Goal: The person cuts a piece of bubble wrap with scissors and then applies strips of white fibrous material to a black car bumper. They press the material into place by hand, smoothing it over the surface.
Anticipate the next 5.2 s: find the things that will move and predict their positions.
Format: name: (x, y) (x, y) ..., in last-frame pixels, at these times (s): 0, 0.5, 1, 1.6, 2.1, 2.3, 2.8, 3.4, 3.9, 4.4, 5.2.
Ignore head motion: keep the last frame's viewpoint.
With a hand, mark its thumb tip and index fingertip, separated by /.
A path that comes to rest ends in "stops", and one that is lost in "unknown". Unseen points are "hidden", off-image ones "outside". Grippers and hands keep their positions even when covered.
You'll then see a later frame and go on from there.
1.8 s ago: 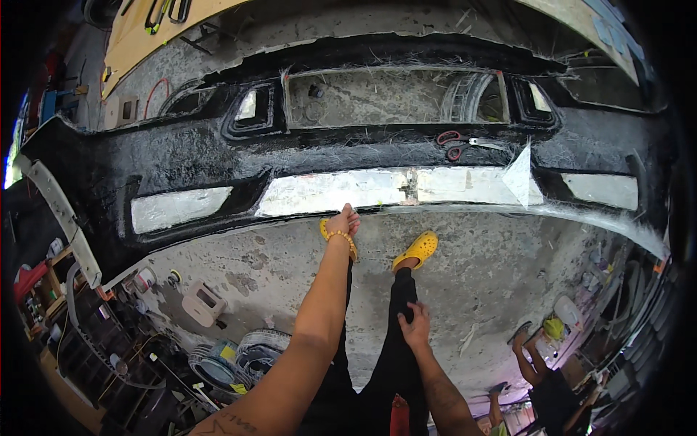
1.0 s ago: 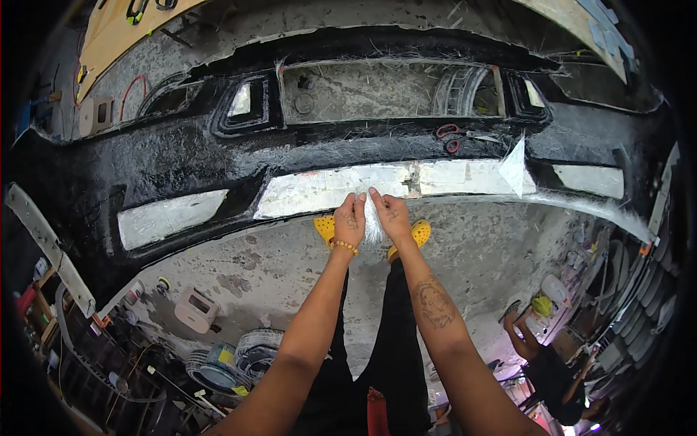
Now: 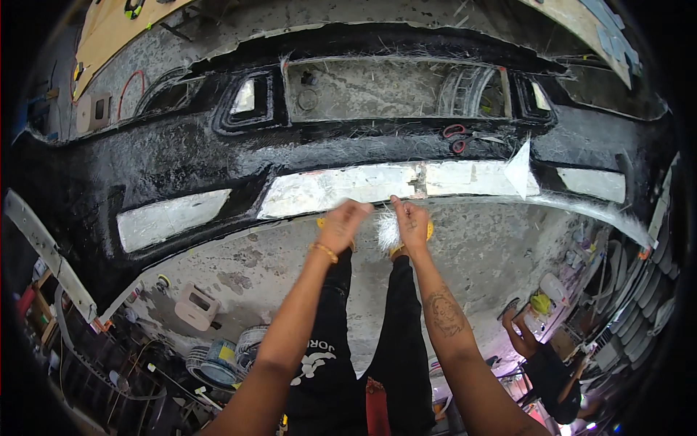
small white fiberglass mat piece: (388, 229) (400, 228) (380, 223) (380, 236) (390, 233) (392, 234) (395, 221) (397, 204) (395, 201) stops
left hand: (368, 210)/(360, 213) (356, 238)/(355, 245) (375, 228)/(367, 230) (373, 232)/(367, 234) (382, 231)/(375, 231) (385, 233)/(377, 234) (384, 220)/(379, 217) (383, 204)/(381, 196) (384, 201)/(376, 191) (389, 220)/(397, 206) (389, 210)/(392, 199)
right hand: (393, 200)/(402, 219) (415, 194)/(419, 216) (397, 210)/(389, 218) (381, 240)/(382, 235) (398, 230)/(398, 228) (401, 230)/(401, 229) (409, 221)/(408, 218) (411, 202)/(412, 200) (407, 199)/(414, 200) (407, 197)/(416, 199) (402, 209)/(401, 198)

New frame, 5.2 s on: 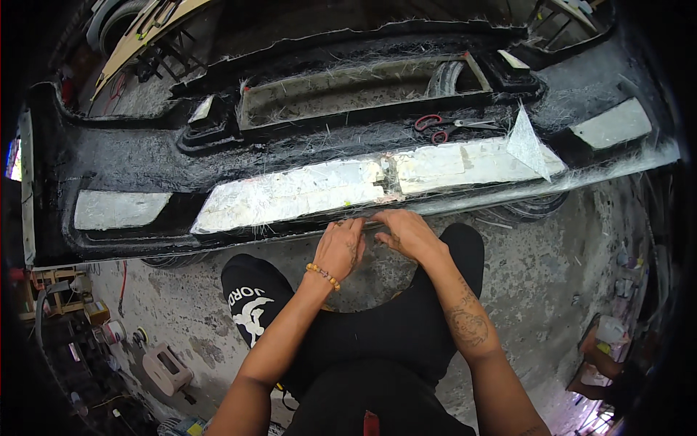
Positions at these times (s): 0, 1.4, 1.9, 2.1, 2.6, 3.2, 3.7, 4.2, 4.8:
left hand: (361, 238)/(362, 222) (355, 219)/(348, 215) (352, 218)/(345, 217) (350, 217)/(348, 210) (370, 239)/(370, 219) (370, 231)/(368, 223) (383, 237)/(381, 222) (408, 229)/(403, 214) (327, 243)/(329, 231)
right hand: (380, 236)/(376, 219) (378, 210)/(383, 206) (377, 220)/(389, 220) (378, 212)/(391, 214) (390, 214)/(399, 211) (383, 232)/(383, 218) (410, 242)/(414, 232) (426, 225)/(427, 217) (389, 246)/(396, 232)

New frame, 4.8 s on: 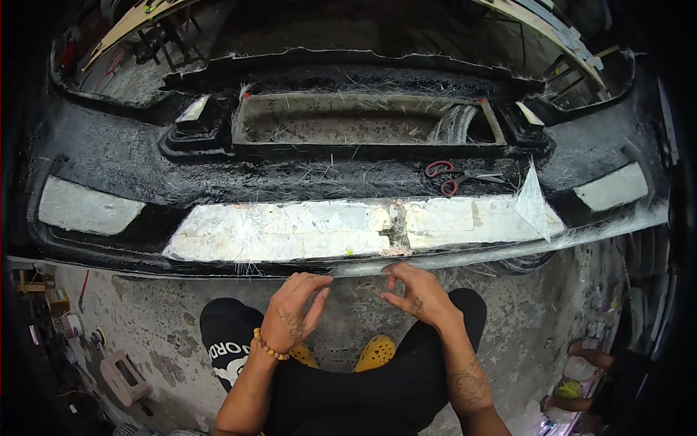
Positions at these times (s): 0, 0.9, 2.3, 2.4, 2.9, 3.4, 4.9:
thin tuft of fiberglass strands: (248, 238) (248, 238) (329, 266) (335, 265) (348, 266) hidden hidden
left hand: (323, 293)/(327, 281) (230, 217)/(222, 209) (336, 264)/(336, 272) (333, 270)/(332, 274) (337, 292)/(350, 268) (348, 291)/(355, 271) (315, 315)/(316, 302)
right hand: (385, 297)/(394, 283) (335, 282)/(340, 272) (362, 305)/(350, 268) (363, 305)/(352, 269) (376, 302)/(366, 267) (373, 303)/(368, 270) (364, 328)/(371, 323)

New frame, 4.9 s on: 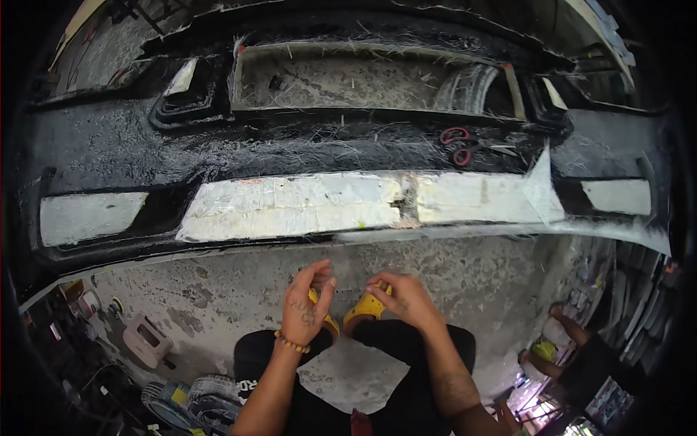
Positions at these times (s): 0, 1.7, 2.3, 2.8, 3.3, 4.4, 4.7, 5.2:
triangular white fiberglass mat piece: (539, 185) (539, 185) (535, 189) (561, 300) (484, 351) (413, 380) (261, 359) (298, 258)
torn white fiberglass mat offcut: hidden hidden hidden hidden hidden hidden (480, 283) (435, 186)
left hand: (328, 282)/(328, 269) (298, 406)/(291, 397) (376, 418)/(368, 413) (487, 282)/(482, 287) (452, 300)/(441, 304) (414, 351)/(385, 354) (271, 336)/(276, 339) (305, 268)/(300, 266)
right hand: (371, 290)/(376, 283) (527, 303)/(520, 297) (526, 217)/(521, 225) (530, 317)/(538, 314) (469, 276)/(465, 301) (420, 281)/(422, 301) (515, 225)/(506, 251) (408, 187)/(412, 194)

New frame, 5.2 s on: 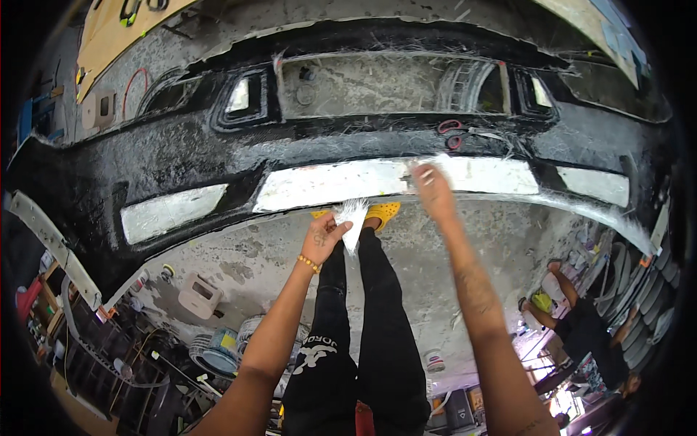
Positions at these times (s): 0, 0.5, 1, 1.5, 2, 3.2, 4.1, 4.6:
triangular white fiberglass mat piece: (352, 222) (380, 270) (365, 256) (347, 256) (352, 240) (345, 256) (368, 201) (369, 199)
left hand: (351, 224)/(346, 222) (378, 256)/(367, 263) (310, 250)/(309, 255) (336, 248)/(329, 247) (340, 241)/(333, 235) (337, 252)/(332, 250) (361, 201)/(353, 207) (360, 197)/(355, 203)
right hand: (413, 173)/(417, 176) (375, 228)/(378, 241) (399, 227)/(391, 245) (376, 230)/(369, 252) (382, 235)/(364, 241) (351, 259)/(350, 255) (377, 200)/(385, 202) (377, 201)/(386, 202)

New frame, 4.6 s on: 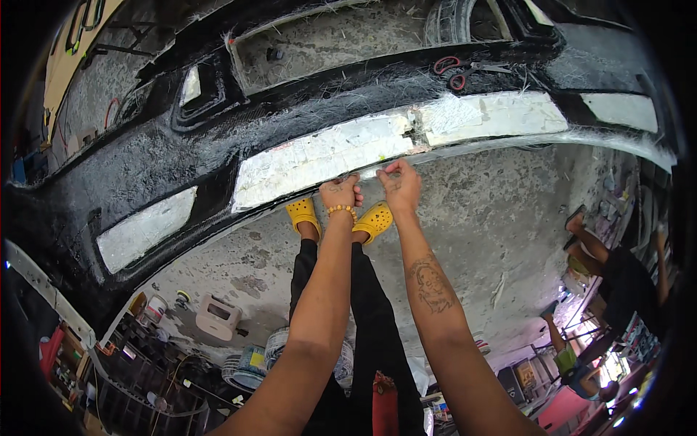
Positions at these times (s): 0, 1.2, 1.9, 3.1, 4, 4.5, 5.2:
torn white fiberglass mat offcut: hidden hidden hidden hidden hidden (442, 115) (380, 265)
left hand: (358, 173)/(353, 181) (348, 184)/(344, 184) (364, 196)/(363, 172) (355, 193)/(354, 175) (342, 191)/(349, 174) (435, 129)/(422, 127) (383, 264)/(374, 269)
right hand: (380, 174)/(390, 173) (379, 193)/(374, 174) (380, 185)/(376, 174) (392, 190)/(380, 170) (376, 193)/(373, 176) (471, 181)/(478, 171) (383, 231)/(391, 250)

